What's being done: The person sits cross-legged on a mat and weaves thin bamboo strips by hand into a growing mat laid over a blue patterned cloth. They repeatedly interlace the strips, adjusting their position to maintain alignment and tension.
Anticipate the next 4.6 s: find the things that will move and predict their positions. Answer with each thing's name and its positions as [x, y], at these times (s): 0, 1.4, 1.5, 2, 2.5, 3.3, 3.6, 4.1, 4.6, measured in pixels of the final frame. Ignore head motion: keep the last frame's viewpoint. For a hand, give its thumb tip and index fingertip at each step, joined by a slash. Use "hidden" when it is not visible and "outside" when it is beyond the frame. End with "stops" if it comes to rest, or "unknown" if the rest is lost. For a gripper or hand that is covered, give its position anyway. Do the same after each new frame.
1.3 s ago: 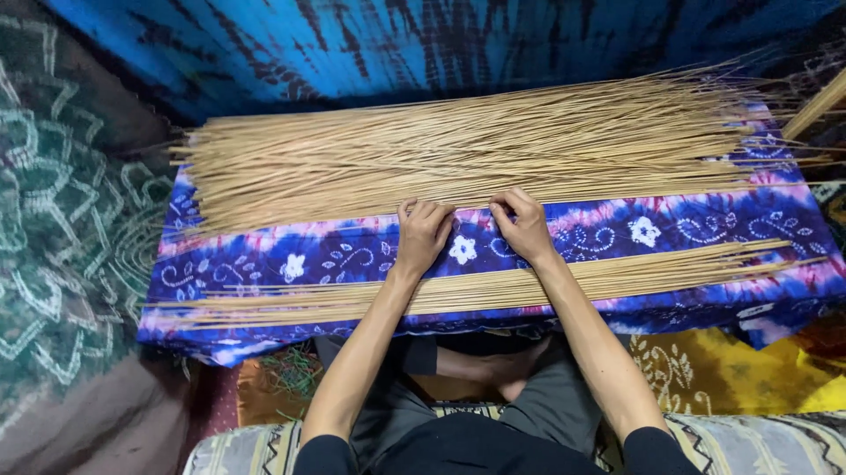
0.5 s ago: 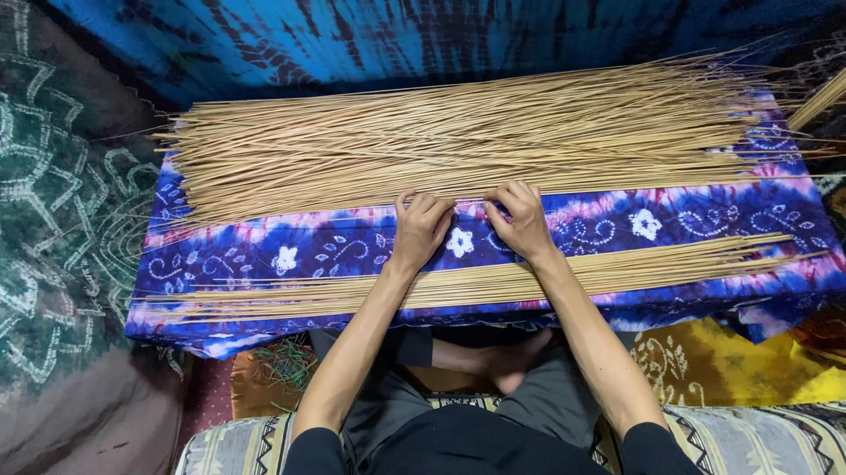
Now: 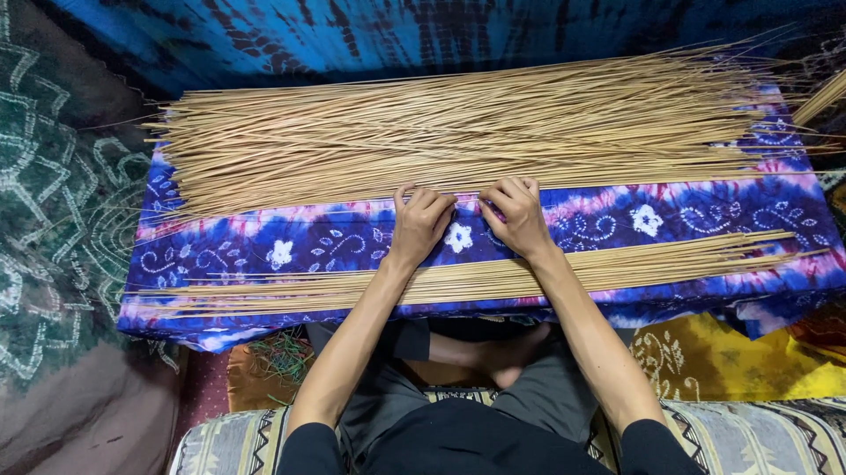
right hand: [481, 204]/[480, 201] [493, 195]/[490, 191] [484, 203]/[481, 196] [477, 210]/[475, 207] [477, 206]/[478, 206] [490, 203]/[493, 203] [477, 204]/[481, 207] [472, 209]/[479, 213] [468, 214]/[472, 216]

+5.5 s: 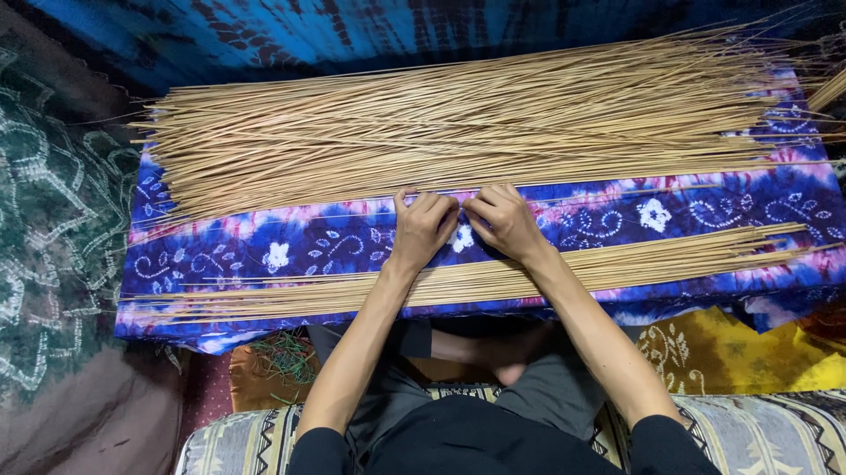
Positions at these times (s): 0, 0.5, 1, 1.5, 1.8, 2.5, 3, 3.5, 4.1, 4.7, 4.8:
right hand: [469, 211]/[468, 210] [469, 209]/[469, 207] [468, 210]/[473, 209] [469, 210]/[474, 209] [482, 200]/[487, 201] [470, 210]/[474, 210] [473, 209]/[477, 208] [471, 209]/[478, 211] [466, 218]/[473, 218] [477, 206]/[480, 206] [480, 204]/[483, 203]

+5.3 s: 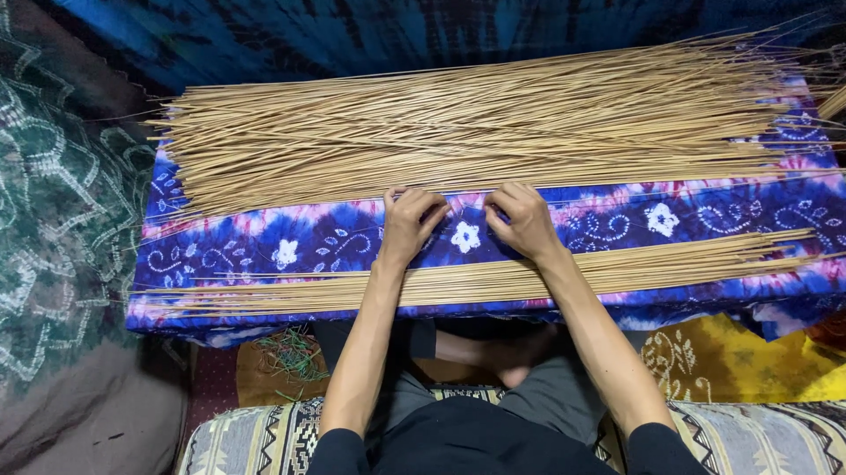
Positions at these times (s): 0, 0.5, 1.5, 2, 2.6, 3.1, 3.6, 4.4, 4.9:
left hand: [448, 209]/[446, 206] [444, 215]/[444, 212] [449, 219]/[450, 214] [421, 207]/[420, 203] [456, 217]/[458, 209] [463, 216]/[464, 212] [452, 213]/[456, 209] stops
right hand: [484, 207]/[486, 206] [480, 208]/[485, 209] [474, 213]/[479, 213] [484, 209]/[485, 208] [473, 215]/[476, 214] [468, 217]/[472, 216] [472, 212]/[477, 212] [469, 215]/[476, 215] [473, 210]/[475, 209]

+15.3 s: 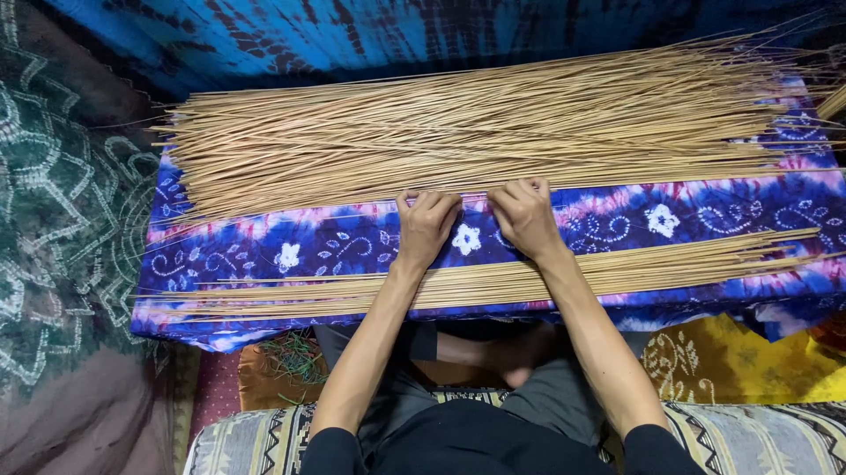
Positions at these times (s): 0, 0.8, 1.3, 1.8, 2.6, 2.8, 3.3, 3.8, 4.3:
right hand: [490, 204]/[488, 201] [485, 206]/[485, 206] [496, 204]/[498, 205] [498, 205]/[499, 206] [492, 206]/[491, 207] [488, 209]/[490, 210] [484, 212]/[488, 216] [487, 208]/[490, 210] [479, 214]/[484, 218]

